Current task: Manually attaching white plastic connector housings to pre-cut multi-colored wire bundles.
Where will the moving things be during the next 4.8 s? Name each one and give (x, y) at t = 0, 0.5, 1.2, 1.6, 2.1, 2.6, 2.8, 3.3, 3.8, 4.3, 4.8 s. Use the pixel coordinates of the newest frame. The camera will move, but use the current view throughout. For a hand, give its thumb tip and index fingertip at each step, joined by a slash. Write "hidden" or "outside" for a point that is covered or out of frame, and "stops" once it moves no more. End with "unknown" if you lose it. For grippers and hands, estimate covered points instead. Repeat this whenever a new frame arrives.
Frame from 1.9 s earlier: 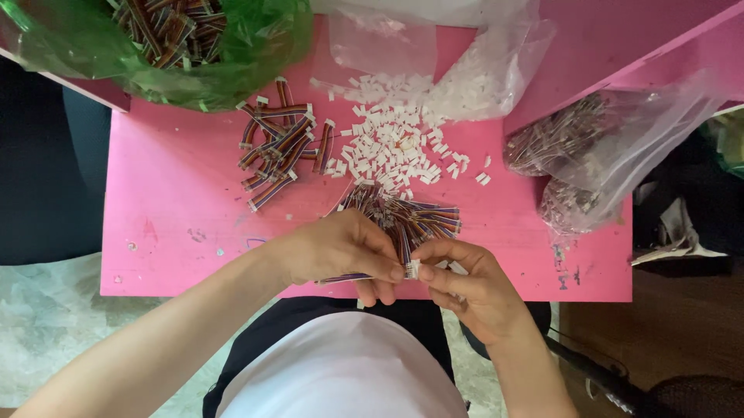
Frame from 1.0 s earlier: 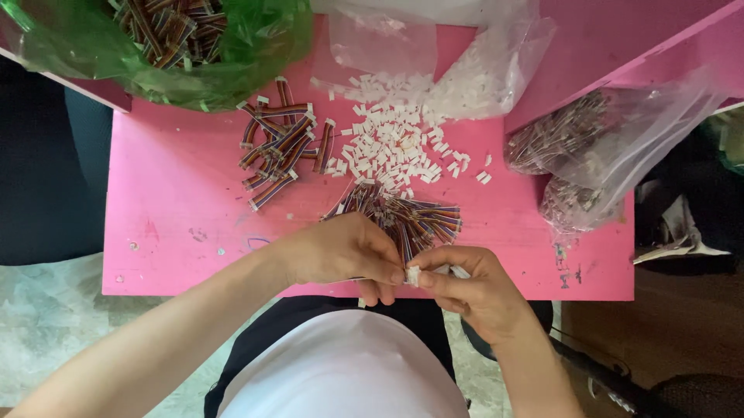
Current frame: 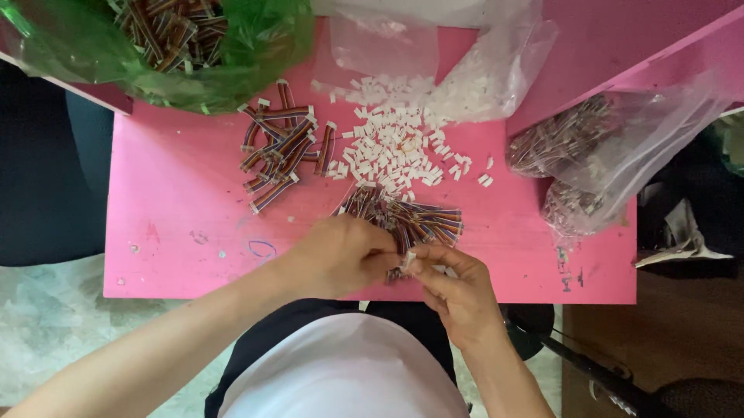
multi-colored wire bundle: hidden hidden (423, 210) (429, 239) (411, 245) (400, 263) (399, 261) (392, 275) (391, 276) (377, 282) (372, 279)
handful of white connector housings: (449, 272) (450, 270) (465, 275) (472, 277) (475, 263) (480, 245) (470, 249) (452, 277) (463, 267) (465, 274) (467, 282)
left hand: (391, 266)/(384, 266) (386, 257)/(378, 260) (345, 202)/(349, 166) (428, 263)/(412, 275) (410, 208)/(428, 211) (427, 250)/(431, 260) (419, 239)/(429, 249) (415, 262)/(423, 274) (413, 265)/(423, 281) (406, 282)/(412, 293) (404, 279)/(406, 291)
right hand: (416, 268)/(416, 255) (411, 264)/(410, 253) (451, 222)/(449, 206) (451, 252)/(448, 259) (451, 260)/(437, 253) (443, 229)/(436, 227) (440, 228)/(427, 226) (438, 253)/(420, 228) (439, 260)/(426, 247) (428, 266)/(414, 271) (440, 271)/(420, 261)

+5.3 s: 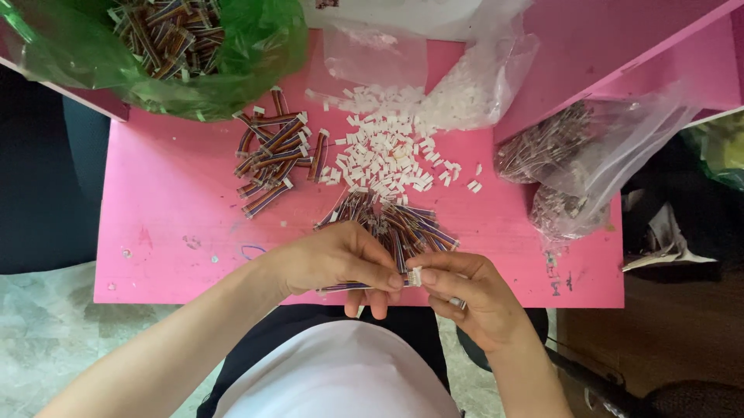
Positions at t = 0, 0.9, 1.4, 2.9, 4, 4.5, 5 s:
multi-colored wire bundle: hidden hidden hidden (431, 240) (389, 256) (384, 284) (379, 285)
white connector housing: (416, 276) (404, 279) (400, 268) hidden hidden hidden hidden
handful of white connector housings: (457, 296) (449, 279) (443, 276) hidden (444, 274) (441, 286) (451, 295)
left hand: (394, 281)/(395, 296) (393, 278)/(388, 290) (391, 284)/(388, 285) (375, 231)/(380, 212) (406, 239)/(416, 248) (406, 279)/(413, 284) (404, 275)/(410, 282)
right hand: (431, 276)/(413, 266) (413, 283)/(408, 272) (405, 274)/(403, 263) (454, 259)/(458, 255) (448, 230)/(425, 225) (431, 256)/(415, 250) (431, 280)/(418, 263)

